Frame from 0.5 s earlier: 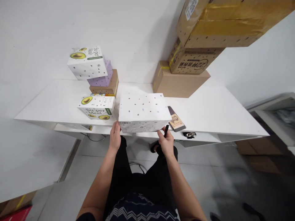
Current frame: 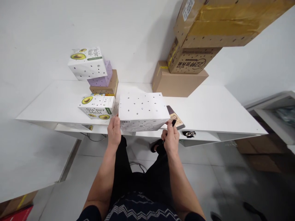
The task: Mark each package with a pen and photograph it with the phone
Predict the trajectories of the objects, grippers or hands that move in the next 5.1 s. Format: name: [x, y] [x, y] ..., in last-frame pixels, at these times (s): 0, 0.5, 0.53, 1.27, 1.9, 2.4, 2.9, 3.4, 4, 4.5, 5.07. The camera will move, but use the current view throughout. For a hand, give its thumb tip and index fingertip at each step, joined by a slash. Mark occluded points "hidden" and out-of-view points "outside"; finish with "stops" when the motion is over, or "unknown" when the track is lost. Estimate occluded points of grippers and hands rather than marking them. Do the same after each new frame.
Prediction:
black pen: [172, 125] [174, 129] [173, 129] [169, 133] [171, 133] [181, 131] [191, 120] [168, 109] [165, 109] [169, 110] [162, 127]
left hand: [116, 117]/[120, 114] [119, 123]/[120, 114] [119, 124]/[120, 115] [120, 133]/[120, 125] [120, 125]/[120, 118] [118, 126]/[112, 118] [154, 126]/[153, 119] [156, 127]/[151, 117] [156, 127]/[152, 116] [157, 127]/[151, 117] [156, 124]/[150, 115]
right hand: [170, 122]/[165, 121] [174, 122]/[168, 123] [173, 122]/[167, 124] [162, 130]/[164, 132] [168, 127]/[165, 128] [176, 125]/[173, 124] [202, 111]/[178, 111] [157, 106]/[157, 109] [155, 107]/[153, 111] [160, 106]/[157, 106] [161, 120]/[157, 115]

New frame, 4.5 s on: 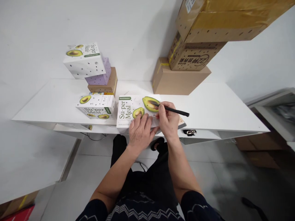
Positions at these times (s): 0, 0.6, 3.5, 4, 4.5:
black pen: [171, 109] [163, 127] hidden hidden [160, 127]
smartphone with patterned case: [181, 122] [181, 122] [142, 128] [143, 128] [184, 120]
right hand: [161, 105]/[158, 105] [162, 119]/[157, 114] [154, 120]/[132, 117] [155, 119]/[133, 116] [195, 119]/[179, 110]

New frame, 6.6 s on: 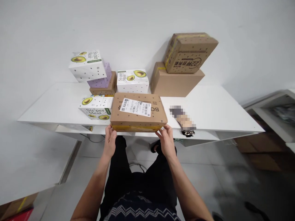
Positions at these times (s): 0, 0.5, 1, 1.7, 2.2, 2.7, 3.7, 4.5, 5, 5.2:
black pen: hidden hidden hidden [171, 114] [176, 123] [182, 122] [181, 120] [166, 107] [166, 106] [164, 107]
brown BOPP cardboard box: [138, 112] [138, 114] [139, 113] [139, 114] [145, 111] [145, 111] [145, 113] [142, 110] stops
left hand: [114, 131]/[114, 125] [107, 121]/[113, 118] [113, 118]/[116, 118] [115, 121]/[116, 119] [125, 128]/[122, 121] [120, 125]/[118, 116] [125, 129]/[119, 119] [140, 123]/[139, 121] stops
right hand: [164, 130]/[163, 125] [160, 124]/[158, 120] [157, 122]/[157, 119] [168, 115]/[163, 116] [167, 122]/[166, 120] [183, 120]/[172, 118] [180, 120]/[176, 117] [162, 102]/[154, 104] [153, 106]/[153, 111] [152, 107]/[151, 112]

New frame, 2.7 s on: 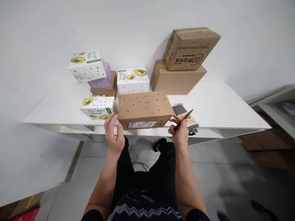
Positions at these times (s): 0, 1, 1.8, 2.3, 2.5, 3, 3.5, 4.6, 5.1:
black pen: [183, 120] [182, 118] [167, 105] [167, 104] [165, 105] [164, 105] [174, 102] hidden hidden
smartphone with patterned case: [185, 116] [185, 116] [185, 116] [185, 116] [185, 116] [185, 116] [185, 116] [184, 115] [197, 129]
left hand: [121, 124]/[118, 116] [126, 128]/[120, 119] [141, 122]/[139, 120] stops
right hand: [185, 118]/[173, 116] [181, 118]/[177, 115] [162, 100]/[154, 103] [154, 105]/[153, 109] [153, 106]/[152, 110] [151, 107]/[151, 110] [162, 99]/[160, 105] [177, 116]/[186, 112] [210, 128]/[189, 118]

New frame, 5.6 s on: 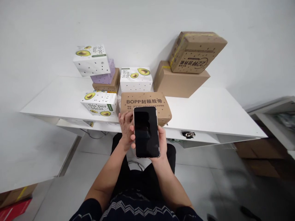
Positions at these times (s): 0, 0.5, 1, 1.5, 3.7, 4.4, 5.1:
smartphone with patterned case: [147, 132] [148, 130] [148, 130] [190, 112] [182, 113] stops
brown BOPP cardboard box: [146, 106] [146, 106] [146, 106] [146, 106] [134, 49] stops
small dotted cardboard box with yellow tape: [197, 53] [197, 53] [197, 53] [197, 53] [197, 53] [190, 52] [164, 83]
left hand: [137, 122]/[138, 113] [138, 121]/[140, 115] [139, 121]/[141, 115] [141, 120]/[140, 117] [123, 71]/[109, 64] [180, 59]/[173, 53] [145, 82]/[142, 83]
right hand: [156, 124]/[139, 121] [157, 124]/[140, 120] [158, 123]/[139, 120] [184, 117]/[192, 110] [159, 61]/[156, 64] unknown

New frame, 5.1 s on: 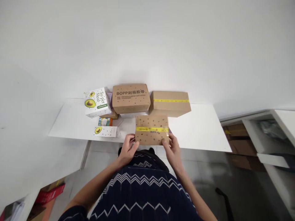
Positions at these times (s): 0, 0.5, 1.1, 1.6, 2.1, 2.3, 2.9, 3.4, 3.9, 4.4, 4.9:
black pen: [151, 133] [151, 133] [151, 133] [151, 133] [151, 133] [151, 133] [153, 133] [162, 134] [143, 131] stops
small dotted cardboard box with yellow tape: [152, 130] [138, 131] stops
left hand: [137, 141]/[136, 137] [128, 140]/[127, 137] [126, 137]/[127, 137] [124, 132]/[128, 133] unknown
right hand: [164, 139]/[165, 134] [150, 138]/[148, 137] [152, 136]/[148, 137] [149, 131]/[147, 130] [154, 131]/[150, 135] [155, 132]/[151, 135] [155, 141]/[156, 139] [153, 131]/[154, 131] [137, 126]/[137, 126] stops

